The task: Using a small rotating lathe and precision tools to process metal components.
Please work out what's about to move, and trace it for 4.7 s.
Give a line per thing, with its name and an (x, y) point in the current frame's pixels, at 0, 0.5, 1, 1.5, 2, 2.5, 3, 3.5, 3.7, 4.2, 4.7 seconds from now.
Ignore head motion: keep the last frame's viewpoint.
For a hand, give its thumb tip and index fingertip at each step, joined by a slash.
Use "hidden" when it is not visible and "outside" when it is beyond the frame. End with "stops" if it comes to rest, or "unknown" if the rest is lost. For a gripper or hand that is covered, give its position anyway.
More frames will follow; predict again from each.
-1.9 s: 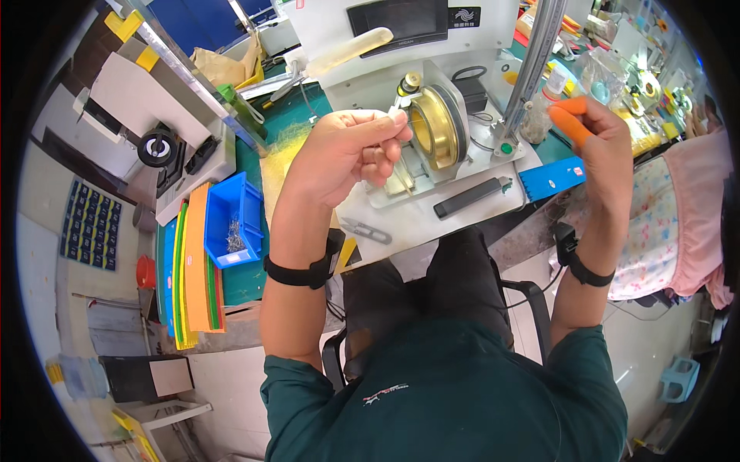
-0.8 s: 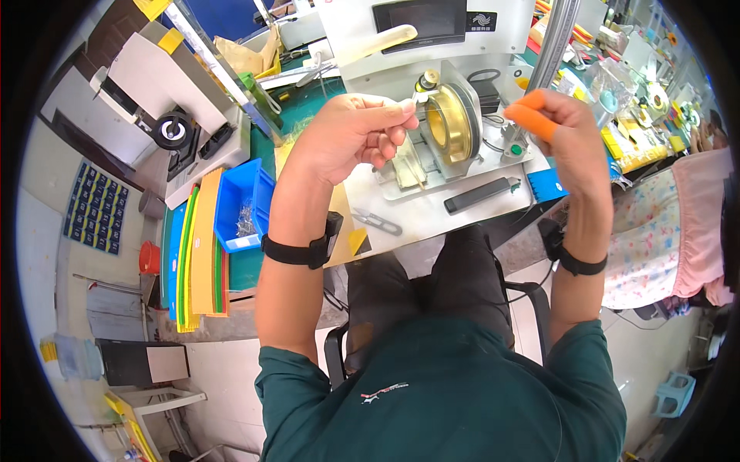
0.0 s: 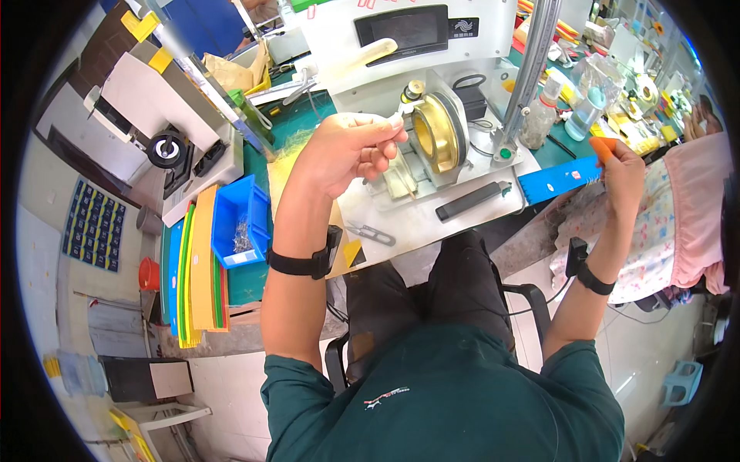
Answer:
left hand: (402, 123)/(401, 139) (441, 167)/(438, 181) (418, 140)/(410, 117) (412, 134)/(405, 130) (299, 149)/(309, 146) (331, 145)/(335, 152) (355, 171)/(357, 180) (337, 154)/(341, 160) (333, 162)/(335, 163) (342, 170)/(335, 166) (365, 145)/(367, 133)
right hand: (593, 144)/(593, 140) (457, 182)/(456, 172) (461, 120)/(455, 120) (440, 126)/(430, 125) (527, 109)/(526, 111) (530, 112)/(534, 116) (533, 115)/(532, 118) (538, 121)/(533, 119) (538, 118)/(534, 116) (436, 188)/(436, 166) (379, 162)/(379, 157)

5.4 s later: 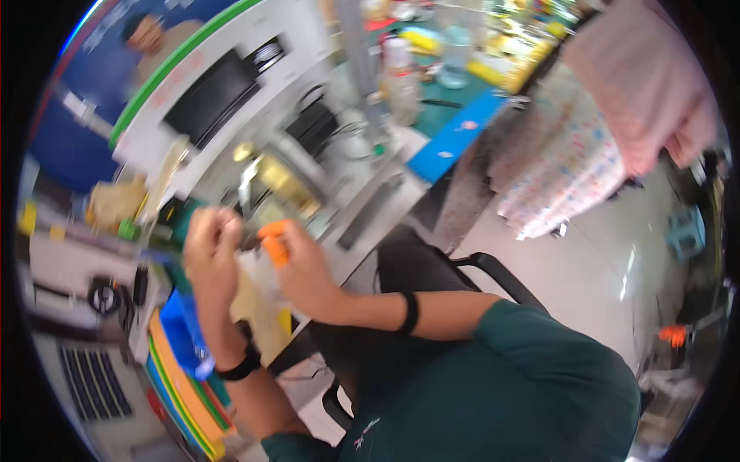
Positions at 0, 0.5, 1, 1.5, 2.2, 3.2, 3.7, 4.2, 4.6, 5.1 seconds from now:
left hand: (233, 224)/(230, 228) (297, 281)/(293, 270) (218, 219)/(205, 203) (234, 207)/(229, 211) (266, 253)/(264, 254) (279, 246)/(275, 249) (249, 248)/(244, 248) (241, 247)/(242, 249) (226, 268)/(223, 269) (221, 271)/(219, 285)
right hand: (271, 245)/(267, 235) (269, 231)/(270, 228) (262, 206)/(264, 205) (270, 214)/(268, 212) (313, 248)/(315, 245) (317, 251)/(318, 247) (313, 295)/(308, 278) (347, 290)/(347, 273) (500, 120)/(503, 118) (500, 114)/(504, 109)

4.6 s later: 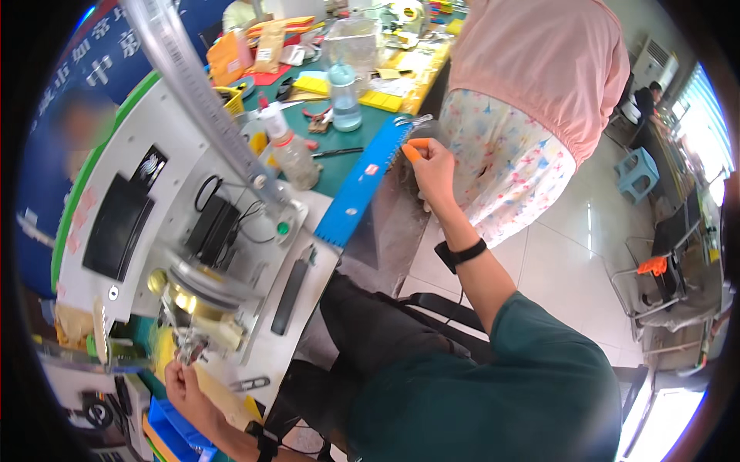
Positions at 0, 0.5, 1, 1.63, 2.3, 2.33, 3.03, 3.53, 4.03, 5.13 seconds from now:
left hand: (189, 368)/(187, 369) (184, 374)/(187, 386) (185, 374)/(186, 381) (183, 371)/(188, 380) (185, 369)/(186, 366) (185, 370)/(186, 367) (183, 372)/(184, 369) (185, 373)/(186, 371) (185, 370)/(188, 370) (190, 352)/(193, 354)
right hand: (405, 148)/(408, 144) (407, 138)/(411, 131) (407, 136)/(411, 129) (404, 144)/(404, 141) (400, 150)/(405, 141) (399, 151)/(404, 142) (397, 151)/(401, 142) (398, 150)/(402, 142) (395, 159)/(393, 151) (376, 210)/(374, 196)

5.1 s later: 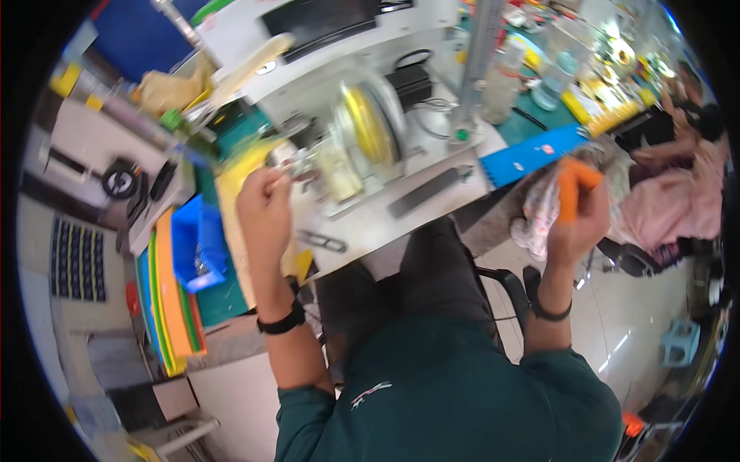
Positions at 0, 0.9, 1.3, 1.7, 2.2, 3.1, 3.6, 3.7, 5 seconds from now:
grey metal thread snips: (321, 240) (344, 233) (332, 188) (331, 186) (330, 181) (295, 244) (324, 246) stops
left hand: (281, 179)/(281, 183) (227, 206)/(214, 190) (294, 163)/(292, 163) (298, 154)/(298, 161) (298, 156)/(297, 164) (234, 150)/(229, 153) (273, 157)/(298, 203) (272, 154)/(294, 205) (318, 165)/(313, 167)
right hand: (551, 179)/(556, 168) (350, 251)/(358, 240) (337, 184)/(325, 191) (334, 169)/(322, 185) (332, 165)/(321, 180) (302, 247)/(307, 232) (321, 153)/(323, 154) (320, 155)/(318, 155) (351, 156)/(339, 163)

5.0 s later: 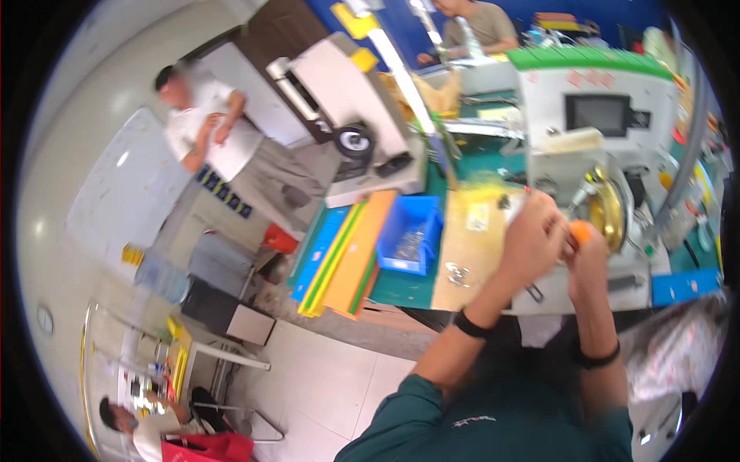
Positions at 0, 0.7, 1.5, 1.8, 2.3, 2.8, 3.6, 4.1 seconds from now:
small white glue bottle: hidden hidden (690, 181) hidden (621, 238) (609, 238) (714, 241) (709, 174)
left hand: (558, 223)/(556, 223) (568, 244)/(565, 243) (555, 241)/(555, 244) (559, 254)/(561, 252) (557, 254)/(558, 250) (555, 259)/(558, 254) (549, 251)/(554, 250) (549, 248)/(551, 249)
right hand: (575, 227)/(566, 228) (703, 239)/(701, 222) (682, 184)/(692, 183) (711, 185)/(714, 182) (603, 235)/(605, 218) (585, 241)/(590, 226) (697, 222)/(700, 215) (694, 168)/(700, 180)

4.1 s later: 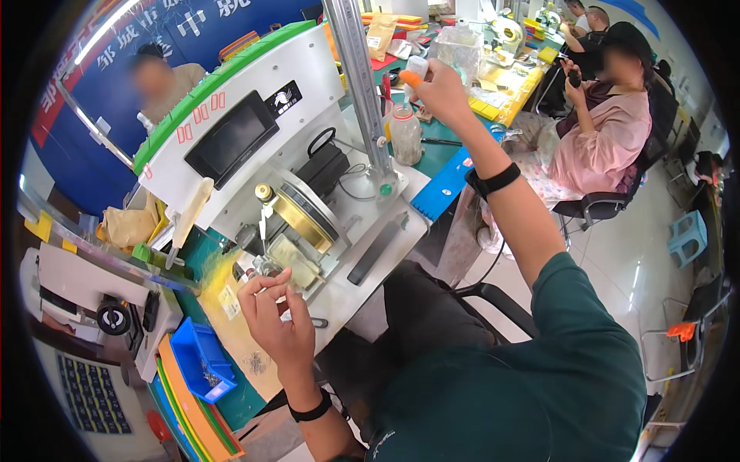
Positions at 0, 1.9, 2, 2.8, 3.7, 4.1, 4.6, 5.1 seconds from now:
small white glue bottle: (416, 69) (401, 100) stops
black pen-shaped tool: hidden (295, 231) (295, 231) (294, 267) (361, 270) (362, 262) stops
right hand: (401, 78)/(417, 82) (292, 259)/(287, 223) (291, 260)/(286, 224) (298, 286)/(283, 250) (374, 269)/(358, 258) (329, 208)/(318, 209) (350, 188)/(350, 183) (360, 186)/(360, 170)

